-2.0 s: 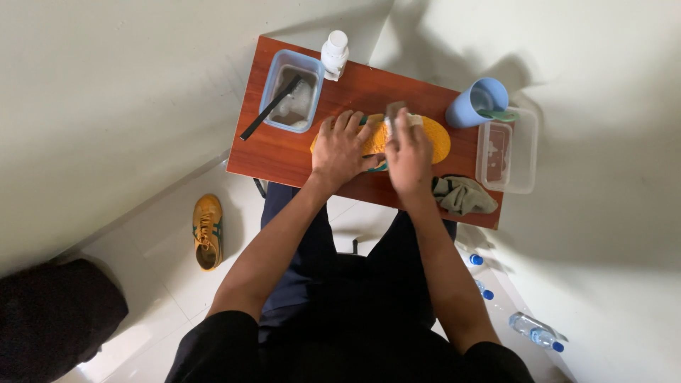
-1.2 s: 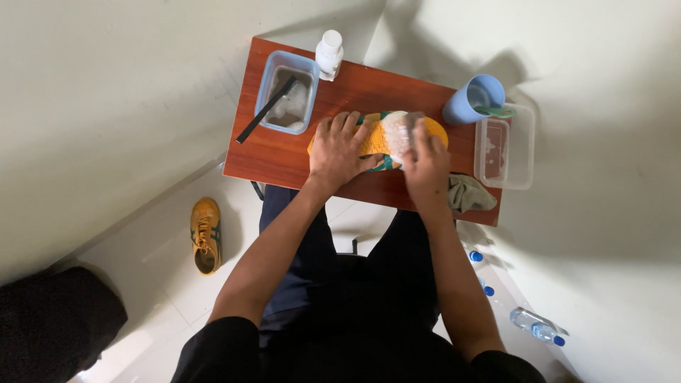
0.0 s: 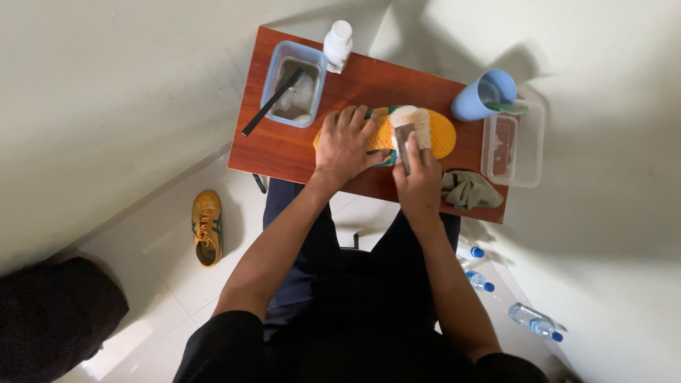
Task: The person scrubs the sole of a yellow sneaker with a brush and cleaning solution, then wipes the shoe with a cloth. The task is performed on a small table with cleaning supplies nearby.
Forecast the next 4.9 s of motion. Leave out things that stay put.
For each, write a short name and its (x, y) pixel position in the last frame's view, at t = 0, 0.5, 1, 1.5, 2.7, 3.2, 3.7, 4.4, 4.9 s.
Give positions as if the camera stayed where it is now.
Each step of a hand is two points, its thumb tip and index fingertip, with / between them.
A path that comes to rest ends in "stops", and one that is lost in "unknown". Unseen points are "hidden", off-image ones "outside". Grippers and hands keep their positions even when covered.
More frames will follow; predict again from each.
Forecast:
brown scrubbing brush: (408, 147) (411, 130) (407, 153) (408, 139) (425, 106) (428, 157) (426, 140) (427, 125) (423, 116)
right hand: (400, 160)/(412, 132) (404, 143)/(416, 114) (398, 166)/(411, 138) (400, 153)/(411, 124) (419, 121)/(434, 91) (420, 167)/(435, 142) (420, 152)/(435, 125) (419, 140)/(435, 109) (417, 128)/(431, 100)

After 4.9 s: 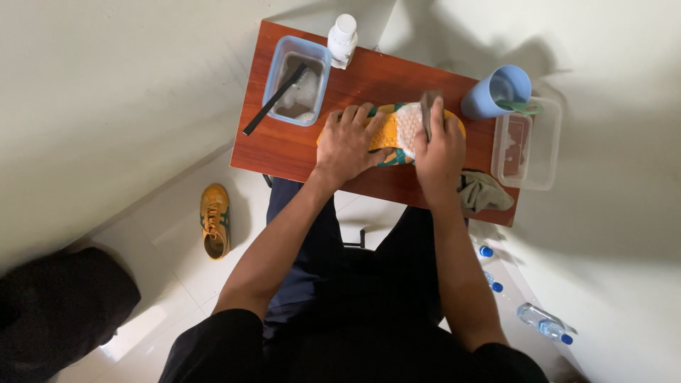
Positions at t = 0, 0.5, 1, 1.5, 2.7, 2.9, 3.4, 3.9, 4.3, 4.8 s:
brown scrubbing brush: (431, 114) (429, 157) (423, 121) (419, 108) (411, 105) (412, 132) (413, 106) (432, 146) (443, 94) (411, 99)
right hand: (425, 126)/(440, 96) (421, 168)/(437, 142) (415, 136)/(429, 106) (411, 121)/(425, 93) (407, 120)/(416, 90) (404, 147)/(417, 118) (407, 120)/(419, 91) (423, 160)/(439, 134) (439, 103)/(441, 82) (416, 113)/(403, 87)

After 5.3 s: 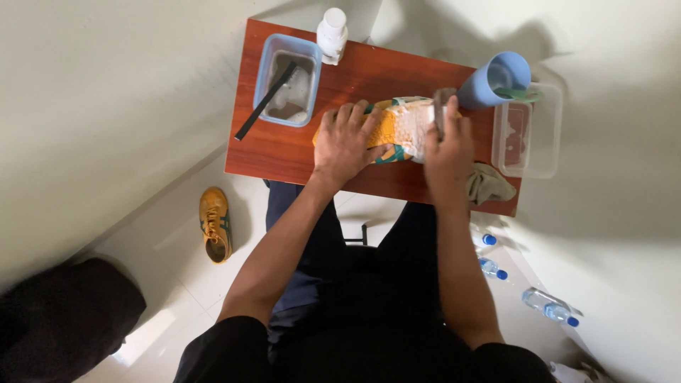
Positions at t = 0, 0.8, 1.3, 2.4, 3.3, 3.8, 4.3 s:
brown scrubbing brush: (444, 112) (438, 122) (422, 135) (413, 119) (413, 124) (413, 137) (416, 129)
right hand: (435, 128)/(453, 97) (430, 135)/(447, 106) (413, 152)/(426, 122) (409, 134)/(418, 104) (407, 139)/(417, 108) (406, 151)/(417, 122) (407, 145)/(419, 115)

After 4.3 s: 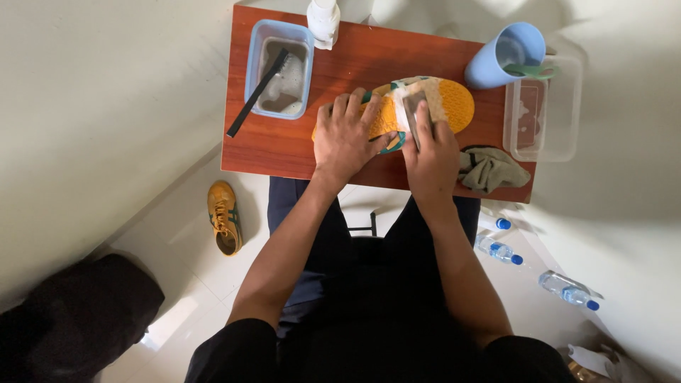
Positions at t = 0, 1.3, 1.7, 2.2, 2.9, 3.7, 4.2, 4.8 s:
brown scrubbing brush: (418, 116) (438, 119) (441, 91) (446, 137) (445, 101) (444, 98) (437, 108) (414, 128)
right hand: (409, 133)/(421, 101) (431, 132)/(444, 102) (435, 106)/(451, 73) (439, 147)/(455, 119) (438, 117)/(453, 82) (437, 114)/(454, 81) (430, 125)/(445, 92) (403, 143)/(417, 113)

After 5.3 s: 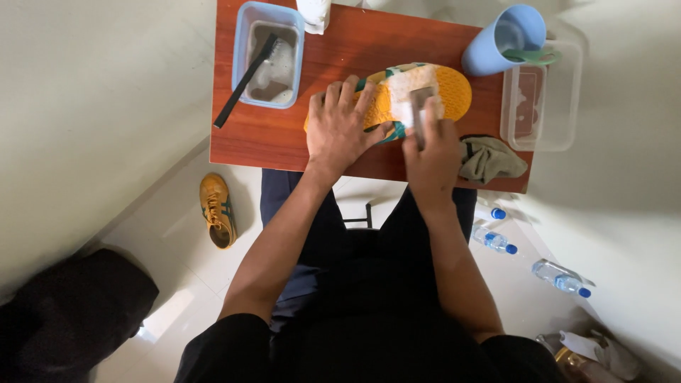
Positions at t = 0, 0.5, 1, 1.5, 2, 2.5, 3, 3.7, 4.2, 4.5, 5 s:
brown scrubbing brush: (422, 115) (434, 117) (423, 122) (412, 113) (422, 78) (437, 78) (429, 104) (438, 112) (444, 122) (443, 104) (436, 127)
right hand: (413, 132)/(431, 97) (424, 130)/(443, 98) (413, 136)/(429, 106) (404, 131)/(419, 97) (417, 97)/(434, 61) (430, 94)/(449, 61) (418, 122)/(436, 87) (433, 125)/(450, 94) (437, 135)/(453, 103) (435, 118)/(453, 84) (430, 140)/(444, 111)

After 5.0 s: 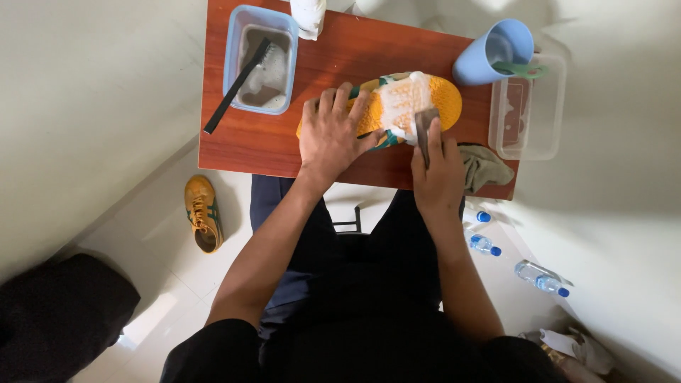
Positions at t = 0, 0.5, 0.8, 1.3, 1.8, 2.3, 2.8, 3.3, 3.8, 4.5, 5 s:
brown scrubbing brush: (428, 136) (412, 85) (415, 137) (403, 109) (393, 85) (408, 129) (395, 93) (389, 126) (409, 128) (429, 78) (441, 111)
right hand: (421, 149)/(436, 120) (405, 103)/(419, 66) (408, 148)/(421, 119) (395, 125)/(407, 92) (390, 104)/(399, 70) (399, 145)/(418, 115) (395, 112)/(403, 80) (384, 142)/(393, 111) (404, 143)/(415, 113) (425, 94)/(440, 63) (431, 126)/(454, 95)

